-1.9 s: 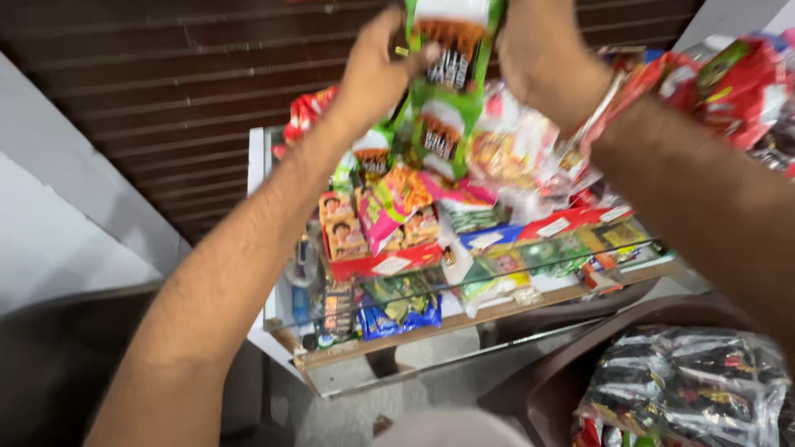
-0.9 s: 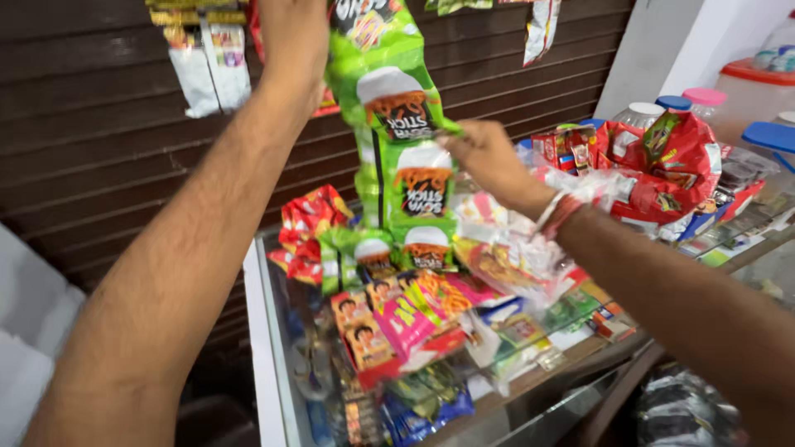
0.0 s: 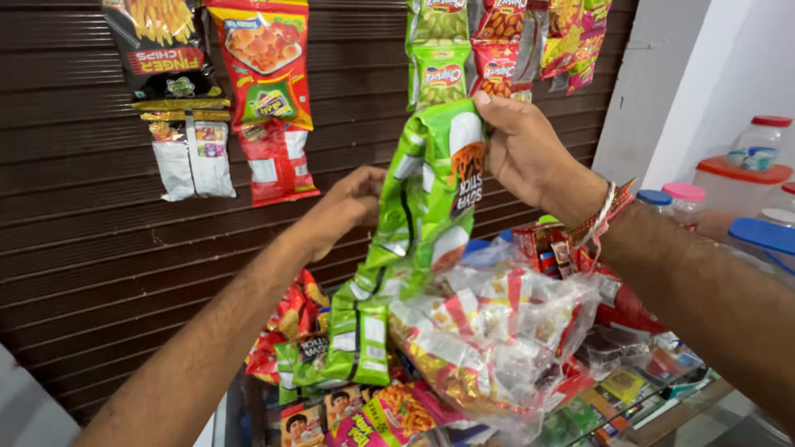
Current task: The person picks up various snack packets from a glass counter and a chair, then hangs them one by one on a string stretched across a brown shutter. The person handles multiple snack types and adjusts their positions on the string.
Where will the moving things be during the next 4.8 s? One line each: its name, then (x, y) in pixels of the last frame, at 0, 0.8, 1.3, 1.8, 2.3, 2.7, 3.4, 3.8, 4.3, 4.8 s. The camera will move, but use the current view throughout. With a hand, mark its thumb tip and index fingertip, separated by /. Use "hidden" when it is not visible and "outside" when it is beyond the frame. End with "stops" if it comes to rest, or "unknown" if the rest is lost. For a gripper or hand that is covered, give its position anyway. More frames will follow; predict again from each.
long green Soya Stick packet strip: (422, 211) (416, 222) (424, 200) (409, 166) (436, 151) (468, 178) (462, 270) (478, 275) (474, 292) (479, 289)
left hand: (385, 201)/(395, 183) (375, 93)/(392, 103) (393, 25)/(420, 34) (417, 143)/(395, 117) (406, 250)/(409, 223) (434, 279)/(408, 231) (423, 303)/(408, 287) (425, 323)/(418, 292) (391, 333)/(383, 317) (383, 317)/(376, 318)
right hand: (479, 93)/(457, 103) (470, 147)/(454, 158) (452, 38)/(434, 56) outside outside (538, 54)/(530, 42) (560, 225)/(586, 233) (411, 305)/(398, 262) (408, 320)/(406, 293) (391, 324)/(396, 304)

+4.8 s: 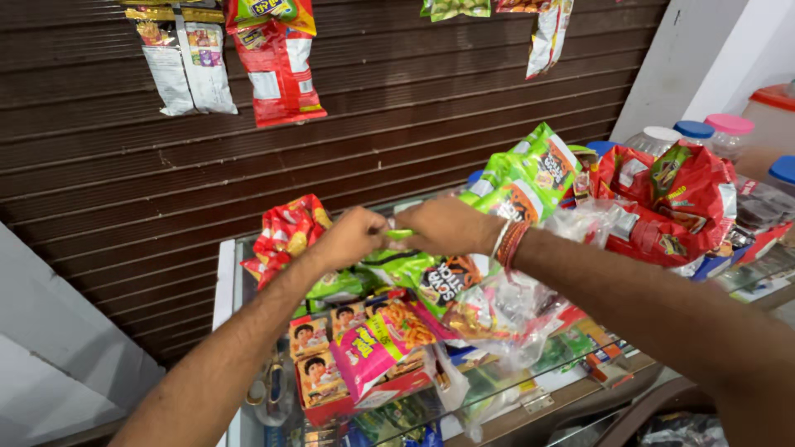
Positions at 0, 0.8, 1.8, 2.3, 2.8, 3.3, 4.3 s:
long green Soya Stick packet strip: (491, 217) (493, 223) (501, 221) (503, 225) (505, 223) (507, 239) (514, 223)
short green Soya Stick packet strip: (333, 286) (322, 265) (329, 267) (374, 285) (391, 288) (379, 282) (373, 286)
left hand: (389, 242)/(383, 243) (397, 246)/(395, 245) (406, 236)/(405, 232) (405, 231)/(397, 230) (411, 203)/(402, 204) (416, 209)/(407, 204) (417, 240)/(411, 229)
right hand: (397, 248)/(403, 229) (402, 240)/(403, 231) (413, 227)/(414, 224) (413, 224)/(412, 221) (419, 195)/(420, 195) (426, 190)/(431, 189) (419, 238)/(420, 226)

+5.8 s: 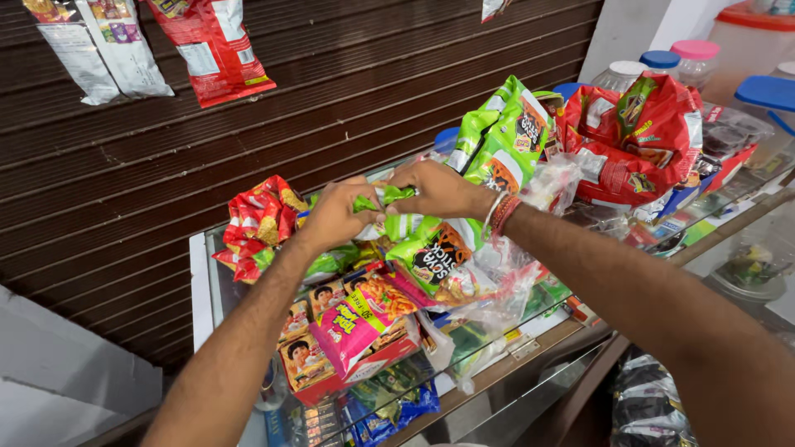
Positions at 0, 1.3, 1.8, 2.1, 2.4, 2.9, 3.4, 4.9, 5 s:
long green Soya Stick packet strip: (484, 180) (491, 185) (495, 190) (497, 192) (496, 188) (496, 185) stops
short green Soya Stick packet strip: (323, 255) (304, 239) stops
left hand: (382, 218)/(376, 208) (374, 241)/(375, 233) (369, 244)/(373, 235) (360, 250)/(371, 236) (358, 250)/(368, 235) (372, 247)/(369, 239) (370, 248)/(366, 242) (375, 249)/(376, 243) (375, 249)/(376, 243)

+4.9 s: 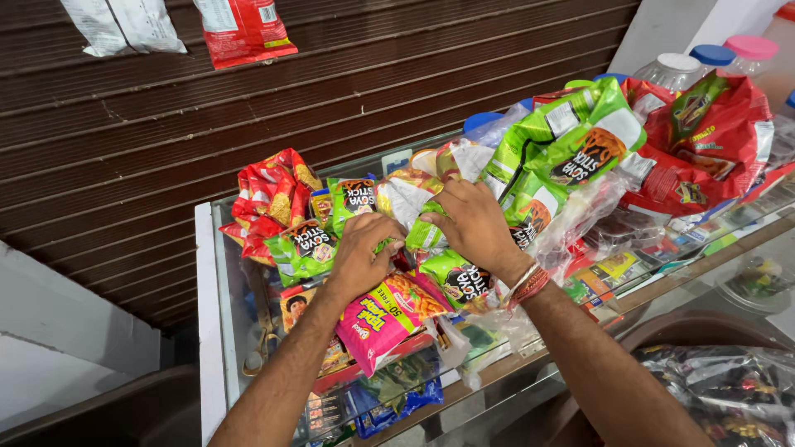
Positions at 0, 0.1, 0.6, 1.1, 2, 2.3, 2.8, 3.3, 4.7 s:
long green Soya Stick packet strip: (540, 186) (540, 186) (544, 187) (545, 193) (536, 205) (533, 207) (536, 209) (537, 210) (552, 217)
left hand: (397, 246)/(399, 239) (397, 245)/(399, 239) (410, 251)/(404, 244) (403, 248)/(403, 245) (396, 250)/(399, 241) (392, 250)/(397, 243) (393, 250)/(398, 244) (402, 252)/(400, 244) (411, 257)/(407, 237)
right hand: (426, 219)/(436, 206) (426, 219)/(435, 204) (427, 221)/(436, 206) (427, 219)/(438, 206) (414, 250)/(415, 236) (416, 245)/(417, 239) (419, 246)/(415, 239) (418, 250)/(416, 242) (409, 245)/(416, 232)

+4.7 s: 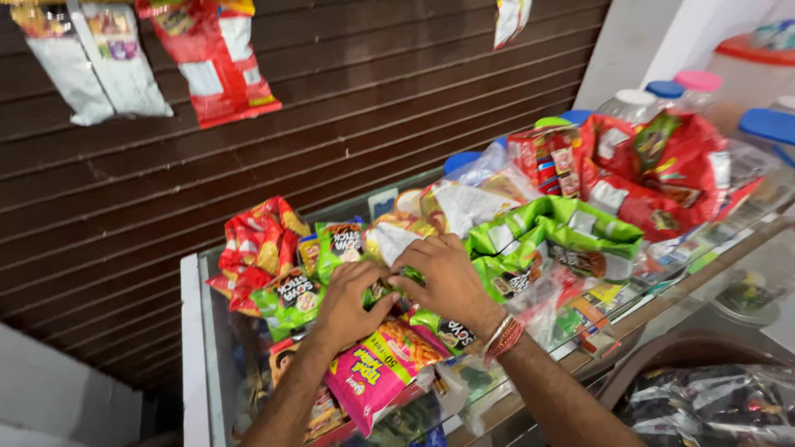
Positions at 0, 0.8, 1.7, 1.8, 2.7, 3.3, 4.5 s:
long green Soya Stick packet strip: (528, 248) (521, 249) (511, 249) (512, 249) (511, 216) (408, 106) (398, 55)
left hand: (396, 296)/(390, 276) (457, 305)/(451, 261) (467, 277)/(463, 233) (470, 277)/(465, 236) (474, 199)/(476, 192) (178, 22)/(190, 11) outside
right hand: (392, 285)/(398, 271) (499, 266)/(511, 241) (502, 263)/(549, 234) (498, 262)/(549, 230) (545, 254)/(549, 203) (606, 163)/(596, 158) (666, 3)/(657, 4)

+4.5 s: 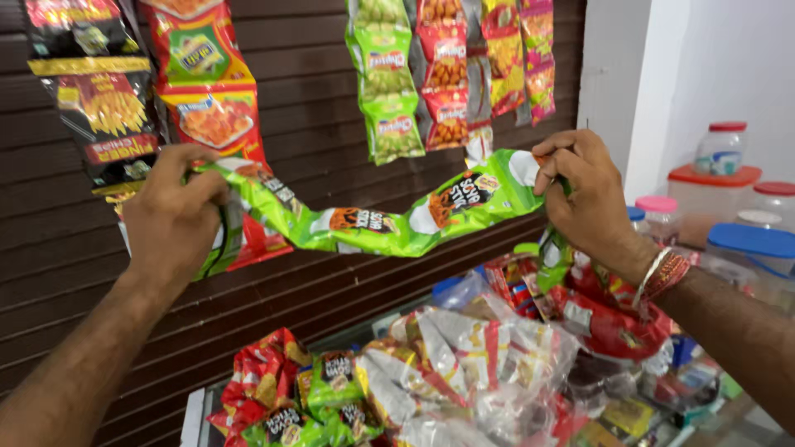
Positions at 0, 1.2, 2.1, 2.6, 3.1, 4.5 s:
long green Soya Stick packet strip: (366, 227) (295, 48) (339, 77) (328, 85) (327, 82) (337, 68)
left hand: (208, 192)/(217, 196) outside (215, 43)/(203, 17) (309, 73)/(290, 71) (331, 102)/(293, 94) (345, 76)/(340, 72)
right hand: (556, 182)/(547, 184) (416, 54)/(409, 56) (335, 23)/(329, 18) (326, 54)/(335, 54) (366, 86)/(376, 71) (366, 123)/(369, 140)

